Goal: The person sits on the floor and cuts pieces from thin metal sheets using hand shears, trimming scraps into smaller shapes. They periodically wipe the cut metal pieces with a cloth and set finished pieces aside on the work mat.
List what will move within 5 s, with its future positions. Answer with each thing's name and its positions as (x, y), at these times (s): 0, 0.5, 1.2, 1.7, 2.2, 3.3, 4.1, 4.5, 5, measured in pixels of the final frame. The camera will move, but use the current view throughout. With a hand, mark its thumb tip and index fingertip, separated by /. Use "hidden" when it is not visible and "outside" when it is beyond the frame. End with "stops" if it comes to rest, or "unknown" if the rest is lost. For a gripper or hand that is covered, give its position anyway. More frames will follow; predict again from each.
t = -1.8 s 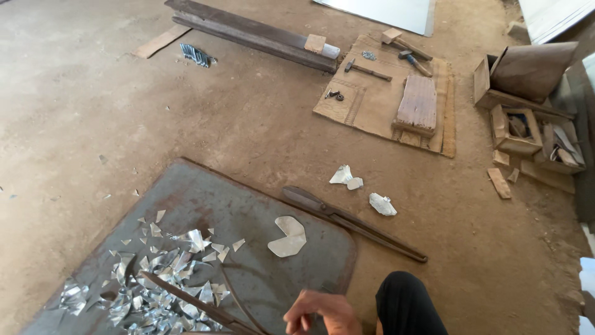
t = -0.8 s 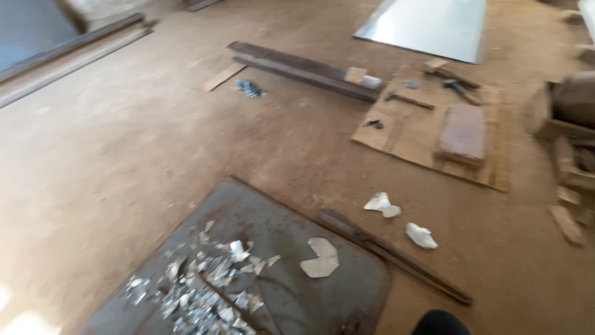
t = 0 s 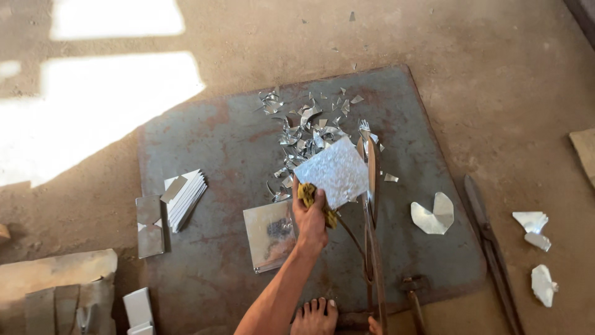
shiny thin metal sheet: (333, 173) (334, 173) (330, 177) (328, 180) (328, 183) (334, 194) (335, 182) (338, 180) (342, 191)
crumpled yellow cloth: (311, 199) (312, 200) (311, 205) (310, 204) (306, 205) (301, 207) (307, 179) (308, 178) (316, 176)
left hand: (323, 192)/(297, 175) (322, 193)/(298, 175) (323, 197)/(296, 180) (326, 198)/(295, 178) (324, 200)/(294, 179) (324, 207)/(304, 180) (323, 194)/(313, 154) (325, 193)/(314, 150) (326, 171)/(319, 157)
right hand: (332, 293)/(319, 294) (334, 283)/(321, 285) (329, 279)/(317, 284) (329, 285)/(318, 291) (353, 307)/(358, 302) outside/(376, 322) outside/(373, 326) (364, 332)/(374, 307) outside/(369, 315)

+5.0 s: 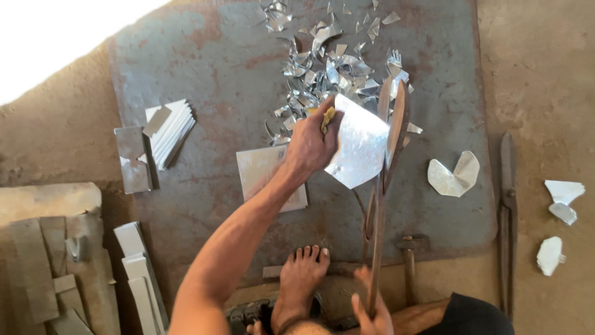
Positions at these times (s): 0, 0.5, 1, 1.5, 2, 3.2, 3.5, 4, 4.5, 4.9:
shiny thin metal sheet: (355, 141) (352, 145) (352, 129) (350, 134) (349, 140) (346, 157) (349, 144) (353, 126) (357, 127) (357, 149)
crumpled yellow cloth: (326, 119) (329, 119) (348, 95) (278, 93) (324, 163) (323, 185) (321, 158) (321, 123) (325, 123) (329, 134)
left hand: (339, 115)/(332, 95) (336, 128)/(334, 95) (348, 114)/(366, 72) (272, 75)/(286, 60) (353, 151)/(315, 114) (347, 173)/(307, 140) (346, 164)/(320, 107) (346, 144)/(343, 78) (351, 127)/(334, 73) (341, 132)/(335, 112)
right hand: (356, 284)/(363, 264) (353, 294)/(366, 265) (352, 288)/(366, 263) (357, 274)/(368, 252) (359, 285)/(370, 265) (351, 302)/(360, 278) (350, 297)/(356, 275) (354, 287)/(367, 266) (359, 270)/(366, 254) (357, 300)/(362, 279)

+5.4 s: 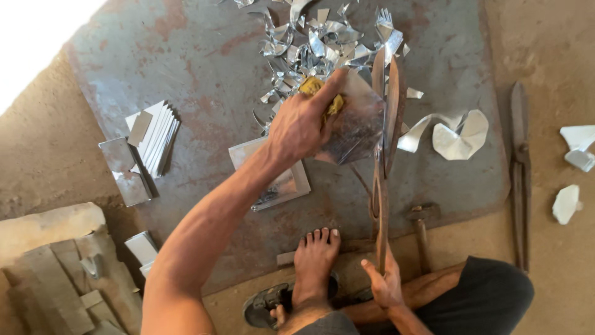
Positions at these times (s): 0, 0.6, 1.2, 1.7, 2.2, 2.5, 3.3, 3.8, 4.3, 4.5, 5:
large rusty hand shears: (381, 167) (379, 169) (386, 153) (387, 159) (383, 160) (380, 163) (377, 160) (378, 160) (380, 157) (381, 156) (385, 160)
shiny thin metal sheet: (346, 117) (350, 109) (348, 110) (347, 136) (343, 122) (342, 128) (340, 126) (344, 110) (346, 92) (347, 88) (351, 106)
crumpled yellow cloth: (323, 95) (330, 80) (327, 152) (326, 170) (310, 147) (320, 157) (310, 150) (304, 105) (320, 142) (331, 131) (330, 144)
left hand: (331, 113)/(338, 69) (347, 96)/(352, 50) (348, 135)/(324, 117) (349, 151)/(328, 134) (342, 137)/(313, 108) (344, 141)/(319, 118) (338, 144)/(317, 112) (331, 129)/(315, 80) (339, 129)/(292, 103) (352, 118)/(305, 98) (354, 128)/(312, 100)
right hand: (366, 261)/(378, 234) (365, 250)/(374, 226) (371, 249)/(378, 228) (372, 267)/(372, 248) (369, 248)/(382, 223) (369, 260)/(381, 236) (366, 250)/(381, 225) (364, 252)/(380, 224) (365, 248)/(380, 224) (362, 260)/(376, 231) (370, 277)/(367, 256)

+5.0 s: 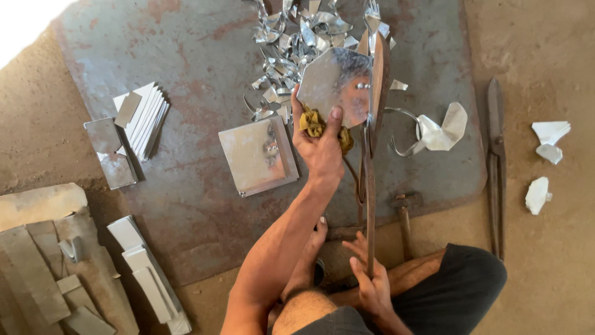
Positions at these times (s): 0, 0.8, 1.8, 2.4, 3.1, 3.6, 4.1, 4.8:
shiny thin metal sheet: (337, 87) (369, 73) (374, 78) (374, 78) (374, 95) (376, 96) (372, 102) (378, 104)
crumpled yellow cloth: (317, 125) (327, 81) (330, 103) (330, 103) (332, 119) (331, 120) (332, 123) (360, 61)
left hand: (340, 109)/(301, 82) (356, 95)/(337, 35) (359, 108)/(340, 57) (361, 107)/(340, 54) (357, 123)/(339, 70) (360, 125)/(339, 75) (359, 132)/(339, 81) (381, 72)/(367, 69)
right hand: (354, 261)/(352, 241) (353, 254)/(346, 241) (351, 245)/(362, 224) (354, 236)/(362, 216) (350, 244)/(363, 218) (357, 245)/(366, 222) (355, 252)/(357, 232) (359, 246)/(350, 238)

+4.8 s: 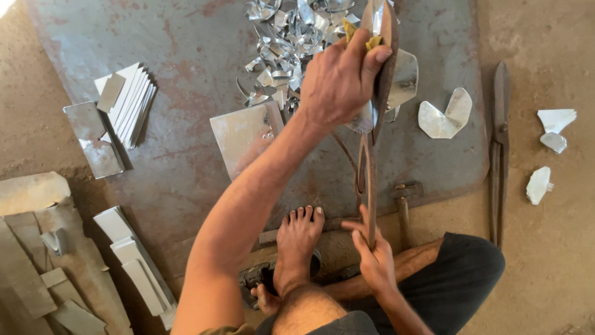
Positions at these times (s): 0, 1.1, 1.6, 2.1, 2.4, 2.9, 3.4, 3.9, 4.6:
large rusty hand shears: (371, 135) (373, 135) (383, 142) (382, 146) (376, 140) (368, 130) (364, 143) (374, 144) (364, 147)
shiny thin metal sheet: (379, 86) (372, 84) (378, 86) (376, 95) (373, 100) (366, 119) (344, 107) (361, 127) (329, 116)
crumpled yellow cloth: (361, 37) (336, 74) (339, 80) (338, 81) (335, 83) (331, 107) (314, 67) (323, 99) (320, 68)
left hand: (385, 50)/(369, 47) (347, 61)/(357, 70) (345, 66)/(359, 82) (346, 68)/(356, 85) (345, 72)/(356, 91) (341, 97)/(346, 111) (338, 72)/(328, 82) (338, 96)/(328, 111) (344, 79)/(320, 80)
right hand: (357, 237)/(347, 228) (378, 214)/(368, 197) (381, 215)/(369, 200) (351, 213)/(360, 203) (352, 203)/(353, 192) (348, 214)/(355, 193) (351, 245)/(356, 224) (365, 248)/(353, 234) (352, 240)/(361, 214)

